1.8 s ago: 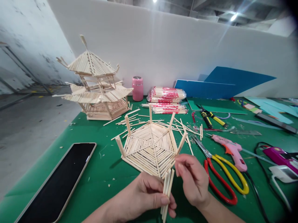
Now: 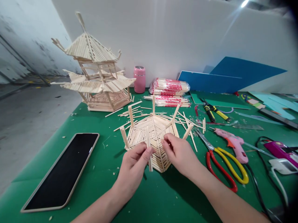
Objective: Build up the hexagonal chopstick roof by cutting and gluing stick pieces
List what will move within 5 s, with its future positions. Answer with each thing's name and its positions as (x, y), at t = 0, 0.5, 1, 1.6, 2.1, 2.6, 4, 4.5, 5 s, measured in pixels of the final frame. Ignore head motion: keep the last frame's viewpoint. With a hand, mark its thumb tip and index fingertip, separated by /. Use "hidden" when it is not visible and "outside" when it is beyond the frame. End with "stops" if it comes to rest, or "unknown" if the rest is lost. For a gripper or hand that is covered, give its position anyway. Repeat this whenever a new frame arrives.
bunch of short wooden sticks: (149, 150) (154, 157) (157, 162) (160, 156) (160, 154) (159, 154) (159, 156) (168, 164) (148, 147)
left hand: (156, 151)/(159, 156) (161, 154)/(162, 159) (161, 152)/(161, 169) (163, 155)/(169, 164) (163, 155)/(169, 165) (162, 155)/(168, 165) (162, 153)/(166, 162) (173, 160)/(175, 171) (151, 143)/(153, 149)
right hand: (166, 142)/(168, 150) (162, 136)/(157, 139) (155, 147)/(163, 159) (160, 140)/(161, 150) (160, 139)/(157, 145) (159, 140)/(156, 145) (189, 144)/(183, 140) (173, 154)/(170, 158) (163, 148)/(163, 156)

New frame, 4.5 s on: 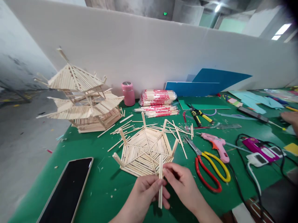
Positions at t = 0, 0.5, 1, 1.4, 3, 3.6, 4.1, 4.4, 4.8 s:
bunch of short wooden sticks: (161, 181) (141, 168) (151, 175) (152, 177) (153, 167) (153, 169) stops
pink hot glue gun: (217, 144) (217, 144) (217, 144) (217, 144) hidden (189, 157) stops
short wooden stick: hidden (158, 175) hidden hidden (146, 156) stops
left hand: (164, 177)/(167, 186) (144, 163)/(146, 169) (155, 173)/(156, 188) (154, 175)/(156, 182) (153, 164)/(155, 165) (155, 166)/(158, 170) stops
right hand: (164, 172)/(162, 174) (156, 164)/(157, 171) (152, 162)/(154, 175) (153, 166)/(155, 176) unknown

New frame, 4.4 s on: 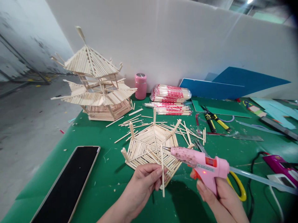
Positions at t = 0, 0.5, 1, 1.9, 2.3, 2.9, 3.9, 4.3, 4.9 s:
pink hot glue gun: (205, 166) (205, 165) (207, 167) (209, 171) (209, 170) (209, 174) (210, 179) (210, 178) (209, 182)
right hand: (198, 187)/(194, 172) (199, 185)/(194, 173) (201, 185)/(197, 173) (205, 192)/(199, 179) (204, 189)/(198, 177) (206, 195)/(200, 183) (208, 199)/(201, 188) (207, 197)/(201, 187) (208, 205)/(201, 190)

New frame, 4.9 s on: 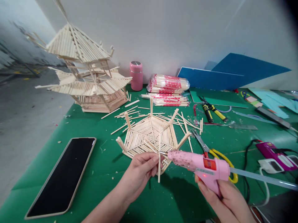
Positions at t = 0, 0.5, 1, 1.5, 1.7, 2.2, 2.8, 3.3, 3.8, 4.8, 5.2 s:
pink hot glue gun: (204, 167) (205, 166) (204, 169) (205, 168) (204, 169) (204, 172) (203, 174) (204, 177) (209, 172) (205, 177) (206, 180)
right hand: (202, 188)/(196, 175) (202, 185)/(196, 174) (202, 188)/(196, 177) (202, 188)/(196, 176) (202, 188)/(196, 176) (203, 192)/(197, 178) (201, 193)/(196, 181) (203, 196)/(198, 189) (204, 193)/(199, 178) (203, 197)/(197, 180) (204, 201)/(197, 184)

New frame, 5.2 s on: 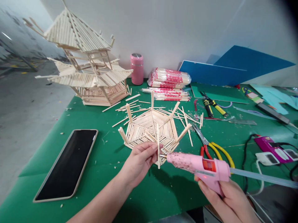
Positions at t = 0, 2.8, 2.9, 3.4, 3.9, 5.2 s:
bunch of short wooden sticks: (158, 146) (158, 146) (158, 146) (158, 146) (159, 148) (151, 136)
pink hot glue gun: (204, 169) (205, 177) (205, 178) (205, 175) (203, 166) (224, 138)
left hand: (158, 146)/(161, 147) (158, 146)/(161, 146) (158, 146)/(161, 146) (158, 147)/(162, 147) (159, 147)/(163, 148) (152, 139)/(154, 139)
right hand: (201, 187)/(196, 173) (205, 196)/(200, 183) (205, 197)/(200, 184) (205, 194)/(199, 182) (201, 185)/(196, 174) (231, 140)/(234, 137)

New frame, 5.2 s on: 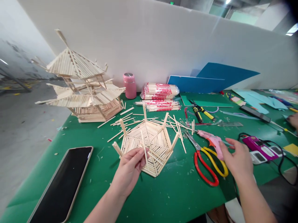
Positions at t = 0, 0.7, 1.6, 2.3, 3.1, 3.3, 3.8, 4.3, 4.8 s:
bunch of short wooden sticks: (144, 147) (138, 144) (147, 152) (148, 152) (149, 153) (149, 153) (151, 158) (156, 161) (155, 155)
short wooden stick: (154, 155) (151, 152) (150, 152) (148, 152) (148, 153) (148, 153) (150, 157) (154, 160) (154, 154)
left hand: (146, 151)/(148, 150) (141, 148)/(142, 150) (149, 156)/(151, 159) (150, 157)/(151, 161) (149, 157)/(153, 159) (150, 157)/(153, 159) (152, 157)/(153, 160) (157, 161)/(161, 167) (155, 162)/(158, 169)
right hand: (219, 143)/(223, 140) (156, 151)/(153, 153) (154, 157)/(154, 152) (153, 158)/(152, 153) (153, 157)/(151, 153) (153, 157)/(151, 153) (155, 150)/(153, 151) stops

